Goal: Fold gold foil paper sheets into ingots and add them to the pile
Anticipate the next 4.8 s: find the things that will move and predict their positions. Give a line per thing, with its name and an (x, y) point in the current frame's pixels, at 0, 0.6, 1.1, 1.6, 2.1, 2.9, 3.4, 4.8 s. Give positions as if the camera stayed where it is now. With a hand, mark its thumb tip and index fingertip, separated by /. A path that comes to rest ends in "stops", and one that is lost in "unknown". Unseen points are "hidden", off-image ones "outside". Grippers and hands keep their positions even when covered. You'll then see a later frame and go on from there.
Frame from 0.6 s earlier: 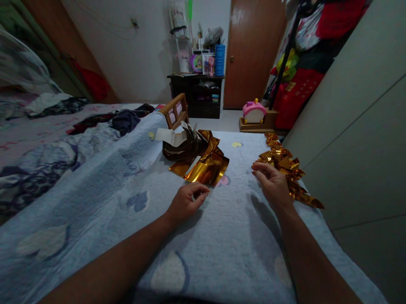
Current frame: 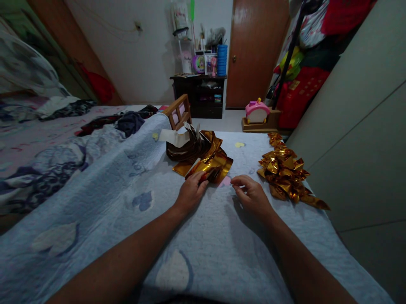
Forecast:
gold foil sheet with white backing: (208, 171) (208, 171) (209, 170) (208, 171) (208, 173) (210, 179) (212, 190) (213, 195)
left hand: (207, 181)/(209, 174) (203, 178)/(208, 178) (204, 179)/(207, 180) (202, 176)/(204, 181) (203, 179)/(201, 182) (207, 183)/(207, 177) (211, 186)/(210, 182) (209, 187)/(204, 171)
right hand: (236, 187)/(230, 186) (235, 192)/(228, 190) (234, 195)/(227, 192) (233, 194)/(227, 193) (232, 195)/(227, 193) (229, 194)/(228, 176) (225, 198)/(225, 200) (234, 204)/(222, 193)

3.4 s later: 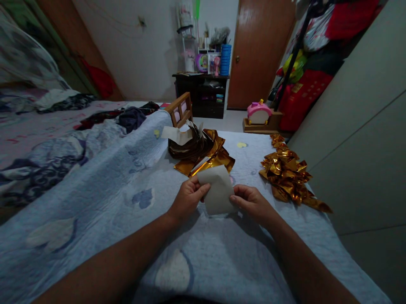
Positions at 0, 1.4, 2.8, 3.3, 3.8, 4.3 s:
gold foil sheet with white backing: (216, 189) (217, 194) (221, 203) (220, 209) stops
left hand: (213, 185)/(213, 181) (212, 186)/(206, 170) (213, 203)/(218, 200) (214, 195)/(214, 205) (214, 204)/(215, 206) (211, 203)/(211, 203)
right hand: (228, 198)/(227, 200) (236, 204)/(224, 192) (229, 214)/(225, 223) (229, 214)/(226, 220) (228, 203)/(225, 202) (230, 203)/(227, 197)

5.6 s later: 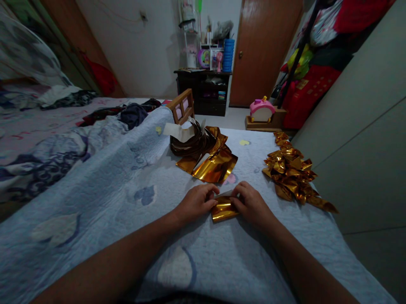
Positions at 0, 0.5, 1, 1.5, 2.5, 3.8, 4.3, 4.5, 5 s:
left hand: (214, 202)/(219, 197) (222, 201)/(224, 201) (225, 202)/(226, 204) (225, 199)/(224, 206) (222, 196)/(216, 208) (221, 194)/(219, 199) (218, 196)/(218, 198) stops
right hand: (233, 199)/(233, 201) (230, 197)/(228, 197) (230, 193)/(230, 196) (231, 192)/(232, 197) (231, 191)/(233, 198) (233, 190)/(233, 197) (232, 194)/(231, 201) stops

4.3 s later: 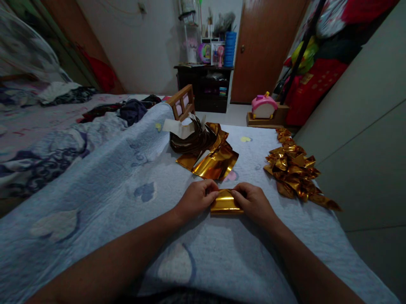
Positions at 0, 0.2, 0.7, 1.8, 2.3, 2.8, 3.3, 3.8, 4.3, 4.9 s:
gold foil sheet with white backing: (225, 202) (224, 201) (224, 202) (224, 203) (221, 203) (226, 203) (226, 203) (224, 204) (223, 194) (224, 195)
left hand: (218, 193)/(218, 195) (216, 194)/(217, 194) (216, 193)/(218, 193) (224, 213)/(229, 204) (218, 215)/(228, 199) (216, 215)/(227, 200) (215, 216)/(227, 200) (221, 223)/(232, 197) (221, 197)/(221, 198) (223, 198)/(221, 203)
right hand: (233, 192)/(231, 198) (233, 193)/(232, 198) (232, 193)/(233, 197) (228, 202)/(227, 203) (218, 207)/(224, 198) (232, 211)/(235, 180) (244, 209)/(236, 181) (235, 213)/(227, 203) (231, 198)/(225, 201) (228, 196)/(227, 202)

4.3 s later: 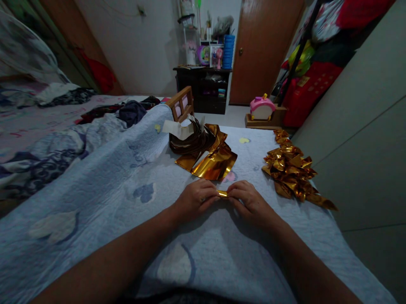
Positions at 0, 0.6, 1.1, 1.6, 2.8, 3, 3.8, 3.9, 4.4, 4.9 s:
gold foil sheet with white backing: (222, 194) (223, 196) (223, 195) (226, 187) (223, 198) stops
left hand: (220, 198)/(220, 199) (222, 198)/(220, 204) (216, 190)/(220, 193) (220, 196)/(226, 192) (216, 202)/(215, 205) (216, 201)/(213, 203) (216, 201)/(213, 204) (216, 201)/(212, 204) (215, 202)/(212, 203) (216, 204)/(216, 205)
right hand: (229, 199)/(224, 201) (227, 196)/(226, 202) (239, 188)/(237, 192) (236, 194)/(232, 196) (232, 201)/(230, 207) (233, 201)/(231, 205) (232, 201)/(232, 206) (232, 201)/(232, 206) (232, 200)/(231, 205) (228, 201)/(227, 206)

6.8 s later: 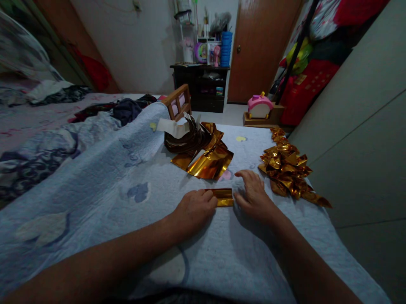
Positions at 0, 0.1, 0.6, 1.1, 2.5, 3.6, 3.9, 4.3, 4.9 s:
gold foil sheet with white backing: (221, 198) (222, 197) (218, 194) (217, 194) (222, 191) (217, 197) (217, 186) (226, 188) (223, 189)
left hand: (211, 207)/(211, 208) (214, 206)/(212, 204) (216, 206)/(215, 204) (217, 198)/(212, 201) (213, 195)/(212, 191) (214, 192)/(216, 182) (212, 188)/(214, 175) (221, 198)/(218, 194) (213, 206)/(223, 192)
right hand: (237, 194)/(233, 178) (234, 197)/(230, 190) (222, 201)/(221, 204) (217, 197)/(215, 199) (230, 190)/(232, 193) (232, 197)/(223, 194) (223, 217)/(216, 182) (222, 192)/(219, 189) (224, 195)/(220, 195)

